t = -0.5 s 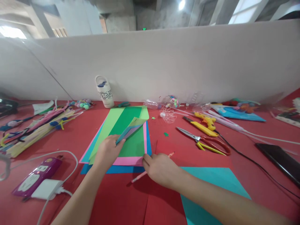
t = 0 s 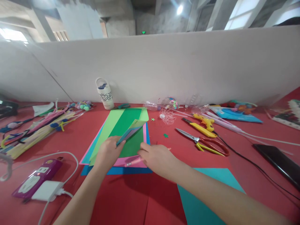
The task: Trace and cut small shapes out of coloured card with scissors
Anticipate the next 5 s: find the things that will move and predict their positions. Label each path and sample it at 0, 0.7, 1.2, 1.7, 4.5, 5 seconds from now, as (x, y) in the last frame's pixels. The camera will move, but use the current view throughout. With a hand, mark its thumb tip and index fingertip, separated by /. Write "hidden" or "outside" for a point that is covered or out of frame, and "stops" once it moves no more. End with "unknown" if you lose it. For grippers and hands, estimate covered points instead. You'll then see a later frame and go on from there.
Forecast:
pink pencil: (145, 158) (147, 162) (148, 166) (146, 158) (187, 146) (187, 146)
scissors with yellow and red handles: (199, 141) (199, 141) (199, 141) (199, 141) (196, 136) (192, 149)
pink card sheet: (124, 161) (124, 161) (132, 163) (130, 163) (125, 171) (121, 174)
large light green card sheet: (112, 127) (112, 126) (140, 135) stops
dark green card strip: (125, 122) (126, 123) (124, 129) stops
left hand: (124, 139)/(122, 143) (124, 141)/(127, 142) (127, 157)/(131, 148) (128, 151)/(130, 152) (140, 187)/(135, 189) (143, 187)/(145, 189)
right hand: (147, 155)/(146, 159) (148, 156)/(147, 160) (145, 162)/(144, 163) (145, 155)/(145, 160) (211, 143)/(203, 137) unknown

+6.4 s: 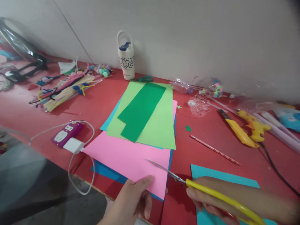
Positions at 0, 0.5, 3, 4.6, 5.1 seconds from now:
scissors with yellow and red handles: (187, 182) (175, 173) (159, 159) hidden (133, 152)
pink card sheet: (130, 157) (129, 159) (119, 153) (117, 145) (114, 144)
left hand: (152, 175)/(151, 195) (153, 176)/(152, 198) (126, 164)/(126, 178) (119, 155)/(120, 168) (118, 156)/(118, 171)
right hand: (183, 193)/(202, 208) (170, 178)/(191, 199) (155, 169)/(172, 190) unknown

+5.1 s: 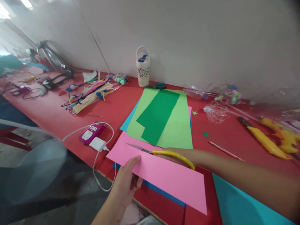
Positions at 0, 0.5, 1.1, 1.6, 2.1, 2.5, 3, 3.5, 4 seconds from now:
scissors with yellow and red handles: (154, 153) (151, 151) (164, 144) outside (252, 158) (195, 136) (195, 134) (185, 132) (193, 149)
pink card sheet: (138, 143) (136, 143) (182, 164) stops
pink card strip: hidden hidden (172, 185) (274, 175) (264, 173) (274, 177) stops
large light green card sheet: (177, 126) (177, 126) (177, 126) (177, 126) (177, 126) (177, 126) (176, 128) (170, 130) (169, 138)
left hand: (139, 156)/(140, 169) (142, 158)/(142, 171) (154, 162)/(152, 172) (206, 175)/(203, 183) (159, 156)/(162, 150) (157, 144)/(154, 134) (167, 146)/(163, 135) (157, 140)/(154, 132) (161, 157)/(162, 178)
right hand: (158, 169)/(160, 168) (151, 159)/(163, 163) (165, 163)/(169, 163) (293, 165)/(295, 168) (247, 163)/(249, 164) (196, 145)/(197, 144) (193, 142)/(193, 141) (181, 141)/(181, 141) (181, 165)/(190, 163)

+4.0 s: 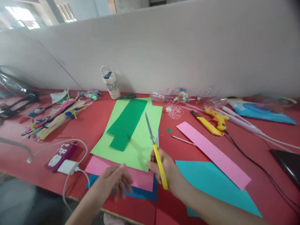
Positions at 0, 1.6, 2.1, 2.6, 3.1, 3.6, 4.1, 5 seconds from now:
scissors with yellow and red handles: (155, 147) (159, 177) (159, 178) (159, 178) (159, 178) (160, 181) (199, 194) (172, 181)
large light green card sheet: (136, 142) (131, 128) (133, 131) (134, 136) stops
dark green card strip: (127, 123) (119, 121) (118, 120) (119, 122) stops
notched light green card offcut: hidden (146, 137) (154, 133) (145, 160) (139, 174) (134, 180) (129, 182) (129, 185)
left hand: (128, 162)/(133, 181) (123, 137)/(130, 134) (132, 143)/(137, 144) (137, 169)/(148, 178) (133, 180)/(135, 179) (130, 178)/(130, 171) (130, 181)/(128, 173) (139, 188)/(137, 182)
right hand: (147, 163)/(153, 159) (161, 167)/(164, 166) (142, 154)/(141, 155) (150, 174)/(144, 172) (181, 176)/(172, 176) (177, 179)/(168, 174) (205, 212)/(211, 215) (174, 193)/(188, 201)

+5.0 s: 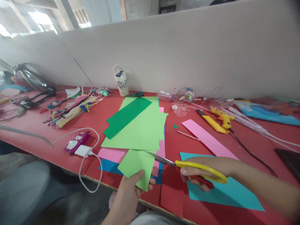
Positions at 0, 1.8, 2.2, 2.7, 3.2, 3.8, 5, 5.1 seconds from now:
scissors with yellow and red handles: (177, 164) (159, 156) (161, 156) (157, 173) (171, 157) (178, 143) (181, 139) (178, 138)
notched light green card offcut: (140, 162) (142, 164) (158, 152) stops
small light green card square: hidden hidden (135, 175) (187, 142) (209, 136) stops
left hand: (146, 170)/(145, 166) (149, 173)/(148, 167) (143, 176)/(143, 177) (186, 147)/(181, 149) (144, 130)/(144, 128) (149, 163)/(151, 140) (147, 160)/(147, 145) (148, 162)/(148, 145)
right hand: (179, 172)/(191, 183) (157, 162)/(173, 172) (160, 165)/(172, 169) (167, 177)/(161, 168) (175, 163)/(174, 158) (179, 153)/(181, 153) (173, 152)/(175, 154) (170, 152)/(172, 154)

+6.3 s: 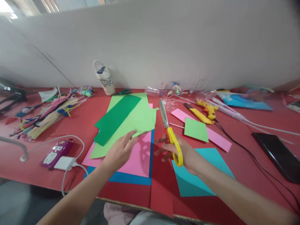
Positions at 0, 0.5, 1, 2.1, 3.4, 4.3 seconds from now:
scissors with yellow and red handles: (169, 129) (183, 151) stops
pink card sheet: (140, 147) (136, 126) (140, 133) (130, 131) (114, 157) (114, 157)
large light green card sheet: (131, 124) (129, 118) (130, 122) (130, 118) (126, 118) (129, 121)
notched light green card offcut: (147, 122) (147, 116) (148, 119) (144, 118) (137, 134) (139, 134)
pink card sheet: (135, 164) (135, 164) (135, 164) (133, 147) hidden hidden
left hand: (129, 144)/(138, 138) (124, 135)/(131, 133) (129, 145)/(138, 139) (118, 135)/(121, 128) (119, 128)/(122, 128) (118, 136)/(125, 126)
right hand: (161, 145)/(162, 142) (198, 158)/(186, 148) (145, 175)/(142, 169) (152, 150)/(156, 157) (139, 154)/(136, 141) (142, 153)/(141, 155)

